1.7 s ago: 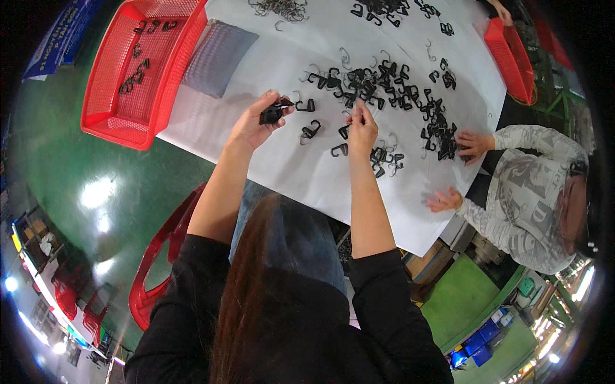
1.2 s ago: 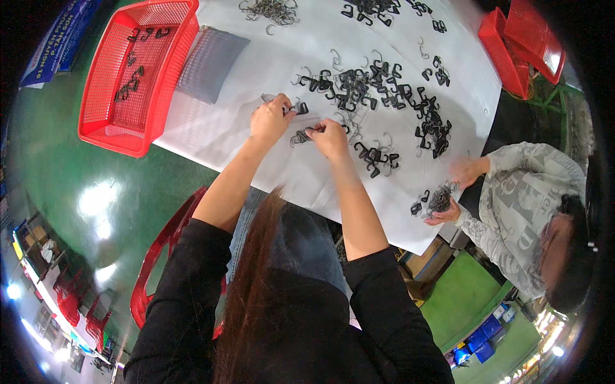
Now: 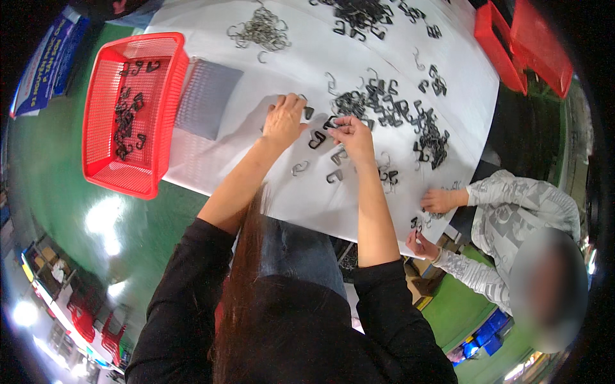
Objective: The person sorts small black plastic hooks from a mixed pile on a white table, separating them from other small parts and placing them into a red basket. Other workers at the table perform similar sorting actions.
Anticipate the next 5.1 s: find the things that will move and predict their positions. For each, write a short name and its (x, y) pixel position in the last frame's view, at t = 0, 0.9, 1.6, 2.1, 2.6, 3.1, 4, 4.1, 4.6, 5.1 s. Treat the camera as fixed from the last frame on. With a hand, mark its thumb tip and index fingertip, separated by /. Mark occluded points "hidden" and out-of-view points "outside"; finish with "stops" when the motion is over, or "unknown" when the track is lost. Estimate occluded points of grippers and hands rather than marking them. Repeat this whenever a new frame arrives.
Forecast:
black plastic hook: hidden hidden (299, 127) (313, 137) (307, 141) (324, 137) hidden hidden hidden hidden
black plastic hook: hidden (339, 171) (339, 171) (336, 174) (394, 174) (398, 175) hidden hidden hidden hidden
bunch of black plastic hooks: hidden hidden hidden hidden hidden hidden (392, 176) (390, 172) (410, 199) (380, 188)
left hand: (303, 122)/(303, 106) (320, 137)/(313, 130) (302, 127)/(291, 117) (313, 126)/(306, 128) (311, 134)/(301, 138) (325, 133)/(320, 132) (354, 176)/(355, 165) (353, 175)/(353, 166) (371, 172)/(365, 172) (363, 161)/(363, 153)
right hand: (332, 134)/(337, 127) (341, 156)/(353, 153) (372, 173)/(371, 173) (336, 179)/(343, 170) (395, 179)/(395, 178) (401, 173)/(401, 175) (383, 171)/(386, 173) (382, 170)/(386, 173) (414, 186)/(412, 186) (372, 190)/(383, 186)

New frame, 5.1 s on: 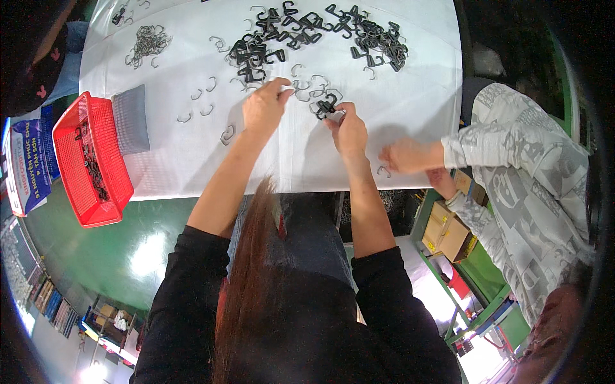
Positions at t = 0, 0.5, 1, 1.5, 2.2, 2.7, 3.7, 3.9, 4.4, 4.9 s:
bunch of black plastic hooks: (286, 97) (290, 96) (168, 140) (73, 189) hidden hidden hidden hidden hidden hidden
bunch of black plastic hooks: (336, 115) (319, 104) (318, 107) hidden hidden hidden hidden hidden hidden hidden
bunch of black plastic hooks: hidden hidden hidden hidden hidden (172, 87) (176, 88) (183, 89) (186, 87) hidden
bunch of black plastic hooks: hidden hidden hidden hidden hidden hidden (222, 77) (225, 75) (252, 75) (285, 87)
left hand: (293, 95)/(290, 86) (292, 100)/(288, 97) (164, 134)/(174, 134) (71, 180)/(71, 179) (219, 52)/(218, 33) (172, 88)/(175, 79) (187, 78)/(185, 81) (196, 77)/(190, 80) (203, 80)/(199, 81) (229, 83)/(214, 80)
right hand: (328, 121)/(339, 111) (323, 111)/(337, 100) (312, 112)/(320, 113) (67, 141)/(79, 133) (274, 58)/(287, 35) (237, 62)/(242, 58) (222, 85)/(230, 75) (222, 83)/(230, 74) (247, 83)/(252, 72) (265, 93)/(274, 93)

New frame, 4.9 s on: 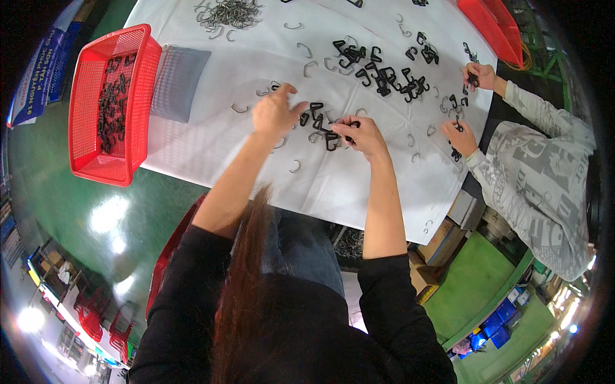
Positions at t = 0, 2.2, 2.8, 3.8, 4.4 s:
pile of silver metal hooks: (231, 12) (231, 12) (231, 12) (279, 27) (308, 145)
bunch of black plastic hooks: hidden (279, 121) (167, 115) hidden hidden
bunch of black plastic hooks: (351, 131) (334, 145) hidden hidden hidden
left hand: (303, 104)/(289, 93) (277, 102)/(287, 110) (160, 96)/(172, 96) (272, 29)/(275, 16) (265, 122)/(256, 102)
right hand: (333, 128)/(338, 131) (328, 149)/(338, 140) (350, 127)/(372, 115) (278, 37)/(289, 19) (326, 149)/(335, 129)

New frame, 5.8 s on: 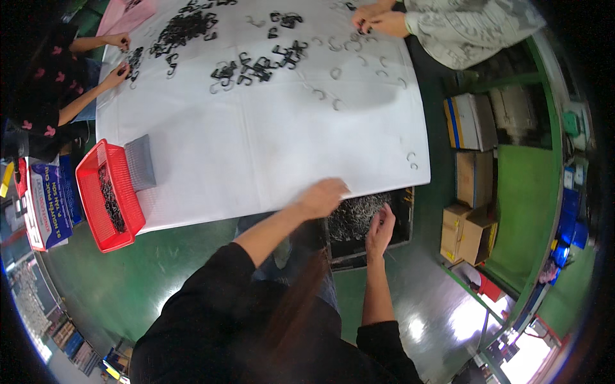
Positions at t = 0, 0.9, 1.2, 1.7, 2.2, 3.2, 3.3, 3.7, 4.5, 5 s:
bunch of black plastic hooks: hidden hidden hidden (222, 82) (201, 96) (215, 100) (216, 98) (177, 122) (209, 142) (210, 149)
left hand: (336, 200)/(345, 192) (196, 99)/(194, 89) (228, 70)/(223, 61) (230, 80)/(228, 77) (207, 89)/(209, 89) (212, 96)/(207, 101) (219, 97)/(212, 101) (175, 108)/(180, 112) (197, 130)/(212, 124) (198, 139)/(211, 133)
right hand: (376, 214)/(383, 204) (227, 116)/(223, 109) (259, 97)/(260, 94) (270, 90)/(276, 81) (255, 64)/(264, 63) (244, 73)/(258, 67) (245, 74)/(256, 68) (247, 76)/(254, 68) (252, 88)/(252, 77) (234, 74)/(240, 59)

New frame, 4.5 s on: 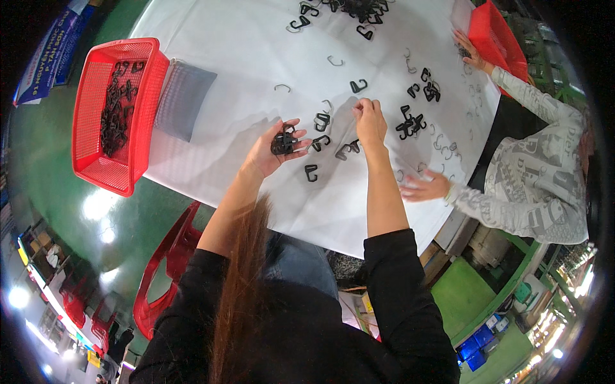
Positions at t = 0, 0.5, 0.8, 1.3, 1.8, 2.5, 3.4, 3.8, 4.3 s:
bunch of black plastic hooks: (283, 142) (279, 149) (276, 154) (322, 144) (343, 148) (315, 139) (106, 136) hidden hidden
bunch of black plastic hooks: hidden hidden (352, 128) (377, 149) (360, 142) (313, 168) (247, 156) hidden hidden
left hand: (280, 120)/(298, 124) (274, 129)/(289, 131) (283, 134)/(286, 138) (324, 147)/(316, 142) (343, 154)/(334, 145) (328, 142)/(316, 140) (115, 130)/(111, 132) (86, 131)/(82, 122) (291, 54)/(280, 29)
right hand: (351, 113)/(360, 103) (347, 84)/(364, 75) (347, 113)/(348, 113) (371, 134)/(369, 135) (354, 147)/(365, 136) (311, 173)/(325, 169) (232, 159)/(239, 159) (136, 109)/(154, 76) (373, 27)/(390, 22)

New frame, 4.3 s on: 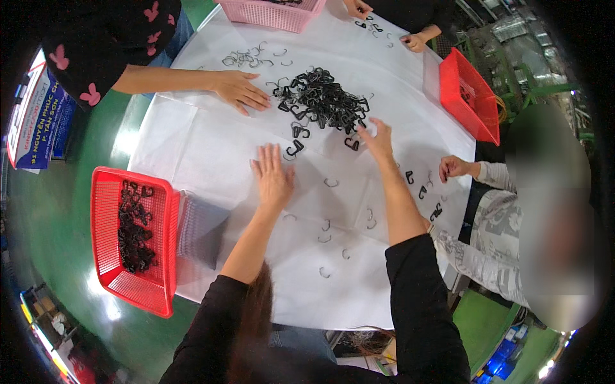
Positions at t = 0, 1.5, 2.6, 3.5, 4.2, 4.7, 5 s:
bunch of black plastic hooks: hidden (302, 246) (307, 233) (293, 247) (265, 249) hidden hidden
bunch of black plastic hooks: hidden hidden hidden (351, 251) (350, 264) (268, 256) hidden
left hand: (294, 172)/(281, 149) (302, 252)/(303, 238) (316, 227)/(314, 229) (306, 243)/(299, 244) (267, 253)/(260, 248) (148, 250)/(142, 243) (236, 266)/(235, 257)
right hand: (356, 129)/(369, 118) (361, 262)/(364, 254) (376, 234)/(376, 237) (344, 252)/(354, 254) (343, 267)/(352, 269) (252, 259)/(264, 254) (126, 248)/(130, 228)

